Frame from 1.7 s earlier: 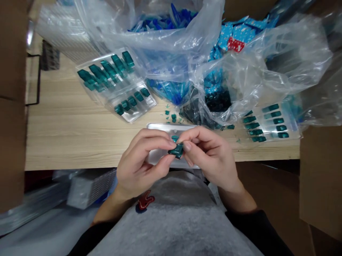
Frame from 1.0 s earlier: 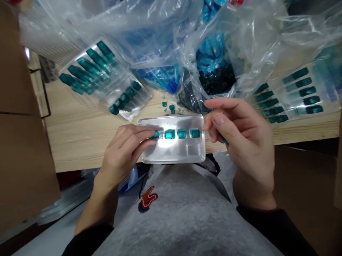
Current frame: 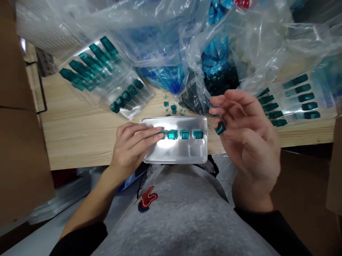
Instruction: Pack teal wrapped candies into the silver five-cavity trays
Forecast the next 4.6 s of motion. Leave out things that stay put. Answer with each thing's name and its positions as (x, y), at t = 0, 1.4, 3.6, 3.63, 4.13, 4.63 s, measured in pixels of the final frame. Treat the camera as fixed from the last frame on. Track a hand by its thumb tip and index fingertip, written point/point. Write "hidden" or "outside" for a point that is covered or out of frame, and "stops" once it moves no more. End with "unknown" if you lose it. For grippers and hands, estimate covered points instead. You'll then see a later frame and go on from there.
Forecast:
silver five-cavity tray: (174, 141) (174, 141) (174, 141) (174, 141) (174, 145) (261, 143)
teal wrapped candy: (161, 134) hidden (161, 138) (161, 138) (161, 138) (261, 118)
teal wrapped candy: (220, 128) (154, 153) (149, 138) (149, 138) (149, 138) (239, 115)
left hand: (153, 141)/(166, 136) (139, 151)/(141, 151) (166, 161)/(163, 166) (166, 160)/(164, 168) (162, 166)/(165, 166) (162, 166)/(186, 166)
right hand: (216, 126)/(223, 99) (147, 162)/(133, 161) (210, 155)/(203, 147) (210, 155)/(203, 147) (216, 153)/(209, 143) (316, 141)/(329, 127)

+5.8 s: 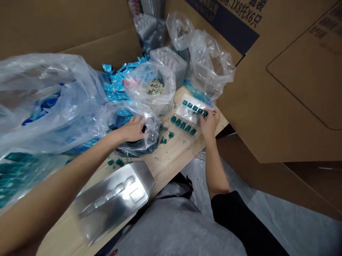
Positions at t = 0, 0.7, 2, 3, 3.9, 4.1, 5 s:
handful of teal candies: (144, 129) (145, 129) (127, 126) (126, 133) (74, 196) (72, 204) (93, 199)
teal wrapped candy: hidden hidden hidden (32, 223) (41, 222) stops
teal wrapped candy: hidden hidden hidden hidden (63, 198) (64, 203) (77, 200)
left hand: (150, 134)/(148, 124) (147, 134)/(147, 130) (117, 115)/(123, 102) (41, 227)/(42, 209) (74, 213)/(55, 193) (79, 203)/(69, 193) (83, 206)/(71, 203)
right hand: (201, 116)/(203, 111) (183, 123)/(181, 117) (129, 119)/(124, 118) (120, 125)/(119, 124) (68, 192)/(74, 184) (63, 199)/(68, 192) (79, 208)/(68, 197)

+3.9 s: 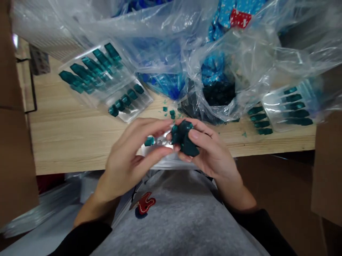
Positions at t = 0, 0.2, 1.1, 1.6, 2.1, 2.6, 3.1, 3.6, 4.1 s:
handful of teal candies: (186, 137) (191, 147) (197, 152) (193, 149) (186, 151) (189, 159) (200, 165) (224, 151) (216, 147)
teal wrapped candy: (175, 132) (174, 137) (179, 141) (172, 143) (158, 144) (153, 140) (154, 144) (161, 144) (161, 141)
left hand: (168, 149)/(172, 121) (174, 143)/(178, 129) (175, 148)/(179, 141) (170, 149)/(180, 129) (158, 154)/(162, 136) (153, 145)/(151, 135) (153, 144)/(149, 142) (154, 148)/(163, 144) (154, 150)/(166, 149)
right hand: (190, 130)/(181, 122) (192, 138)/(182, 129) (179, 151)/(176, 133) (173, 151)/(169, 134) (171, 151)/(172, 137) (174, 164)/(172, 150) (191, 171)/(187, 155) (215, 149)/(217, 137) (207, 147)/(207, 134)

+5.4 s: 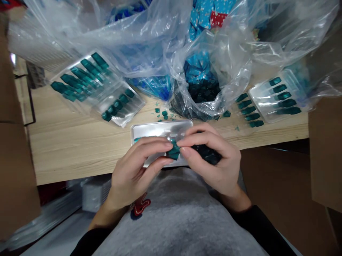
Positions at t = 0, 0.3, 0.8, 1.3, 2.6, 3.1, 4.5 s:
handful of teal candies: (206, 153) (204, 148) (198, 148) (200, 148) (196, 152) (192, 158) (202, 163)
teal wrapped candy: (173, 150) (166, 154) (159, 152) (155, 145) (151, 153) (164, 157) (150, 164)
left hand: (170, 159)/(175, 146) (159, 155)/(167, 144) (160, 155)/(163, 146) (153, 142)/(161, 144) (145, 161)/(148, 144) (170, 165)/(165, 151) (144, 170)/(150, 161)
right hand: (177, 147)/(178, 148) (182, 136)/(180, 141) (174, 143)/(167, 144) (182, 137)/(171, 139) (170, 149)/(161, 149) (170, 149)/(160, 152) (172, 156)/(173, 162)

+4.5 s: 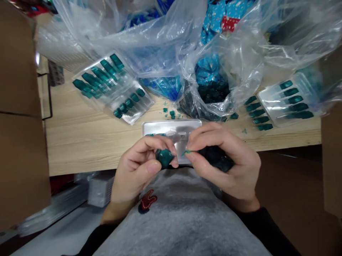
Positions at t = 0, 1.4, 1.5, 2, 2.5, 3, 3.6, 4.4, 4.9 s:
handful of teal candies: (215, 157) (226, 140) (227, 141) (226, 135) (238, 137) (243, 148) (220, 141) stops
teal wrapped candy: (164, 157) (171, 142) (170, 139) (174, 137) (171, 138) stops
teal wrapped candy: hidden hidden hidden hidden hidden hidden hidden (201, 133) (192, 145)
left hand: (160, 162)/(165, 154) (171, 139)/(177, 139) (171, 134)/(177, 134) (171, 140)/(181, 132) (165, 135)/(179, 121) (215, 141)/(221, 136) (195, 134)/(205, 120) (195, 144)/(205, 140) (190, 147)/(192, 147)
right hand: (185, 151)/(188, 156) (207, 133)/(203, 133) (208, 133)/(203, 133) (216, 131)/(213, 131) (225, 131)/(221, 129) (235, 136)/(229, 123) (210, 148)/(204, 119) (202, 147)/(208, 133) (199, 143)/(200, 141)

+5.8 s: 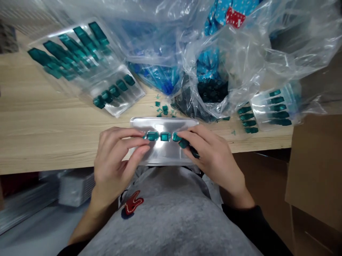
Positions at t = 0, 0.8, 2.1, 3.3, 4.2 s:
handful of teal candies: (190, 148) (215, 155) (234, 141) (232, 150) (232, 150)
teal wrapped candy: hidden (198, 143) (222, 129) (208, 136) (190, 137)
left hand: (144, 144)/(151, 141) (188, 142)/(196, 138) (150, 117)/(159, 120) (159, 125)/(166, 131) (162, 160)/(160, 166)
right hand: (184, 143)/(176, 139) (191, 151)/(182, 127) (223, 129)/(218, 124) (205, 140)/(204, 130) (210, 142)/(209, 130)

